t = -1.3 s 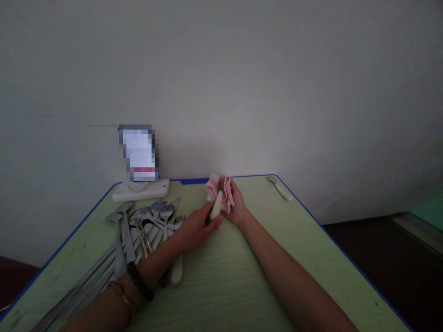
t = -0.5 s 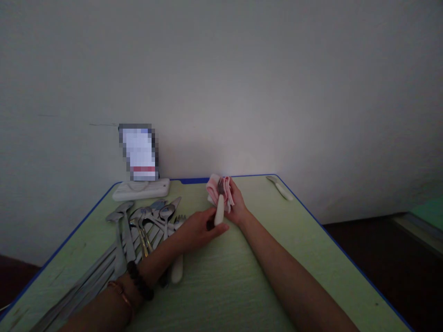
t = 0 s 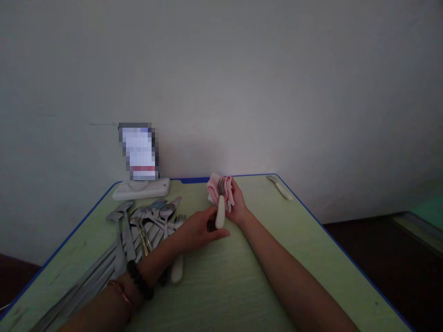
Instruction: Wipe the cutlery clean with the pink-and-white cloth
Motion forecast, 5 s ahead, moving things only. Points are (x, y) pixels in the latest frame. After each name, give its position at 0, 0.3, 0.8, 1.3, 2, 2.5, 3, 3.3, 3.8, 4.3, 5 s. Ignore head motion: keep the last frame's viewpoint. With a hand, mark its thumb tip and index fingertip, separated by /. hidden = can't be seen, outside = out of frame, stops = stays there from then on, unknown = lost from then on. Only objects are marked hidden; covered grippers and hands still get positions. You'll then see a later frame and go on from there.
small fork with white handle: (221, 203) (221, 200) (221, 197) (220, 195) (220, 194) (219, 190) (219, 191) (217, 190) (221, 197) (222, 197) (217, 198)
left hand: (228, 231)/(225, 221) (227, 223)/(220, 227) (224, 218)/(218, 229) (222, 212)/(218, 226) (221, 210)/(218, 222) (218, 206)/(215, 219) (218, 204)/(212, 219) (217, 205)/(211, 221) (217, 209)/(210, 226) (219, 211)/(213, 228) (219, 213)/(212, 226)
right hand: (227, 176)/(219, 179) (228, 175)/(219, 178) (230, 175)/(218, 178) (229, 176)/(218, 177) (231, 175)/(218, 177) (223, 176)/(213, 179) (226, 180)/(219, 180) (225, 180)/(217, 178) (235, 179)/(228, 177) (225, 178)/(225, 178) (216, 186)/(217, 176)

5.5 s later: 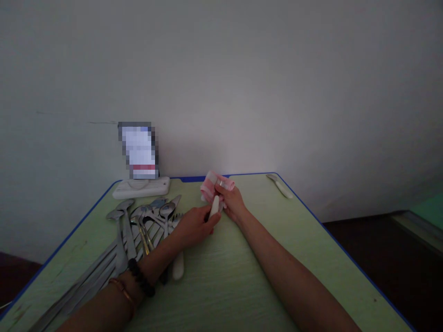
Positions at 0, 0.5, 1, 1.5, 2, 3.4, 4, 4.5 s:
right hand: (215, 185)/(215, 177) (214, 185)/(214, 181) (214, 189)/(213, 187) (215, 186)/(216, 182) stops

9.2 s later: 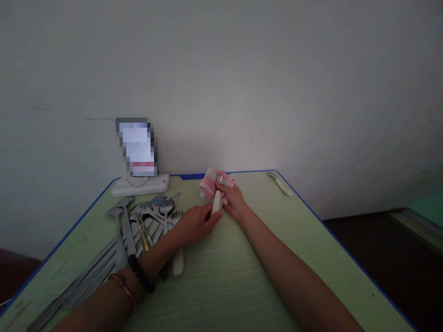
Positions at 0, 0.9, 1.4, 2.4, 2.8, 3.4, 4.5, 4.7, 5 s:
right hand: (215, 183)/(218, 172) (217, 181)/(219, 177) (216, 182)/(219, 172) (212, 184)/(212, 176) (213, 184)/(213, 173) (215, 182)/(215, 178) stops

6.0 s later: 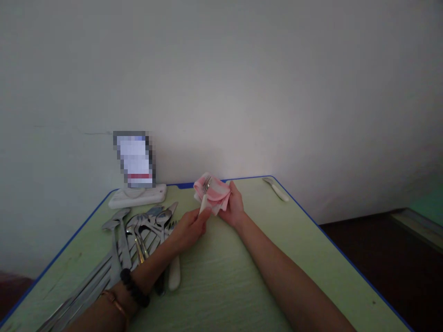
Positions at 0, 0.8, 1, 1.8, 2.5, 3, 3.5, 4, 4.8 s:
left hand: (208, 206)/(203, 225) (212, 209)/(209, 214) (213, 211)/(210, 215) (209, 211)/(208, 213) (205, 208)/(206, 214) (205, 212)/(206, 216) (205, 207)/(208, 213) stops
right hand: (227, 178)/(210, 179) (230, 176)/(212, 178) (225, 177)/(211, 178) (227, 180)/(209, 181) (223, 180)/(211, 181) (218, 181)/(211, 185) (224, 180)/(212, 182) (218, 180)/(209, 182) (216, 179)/(211, 187)

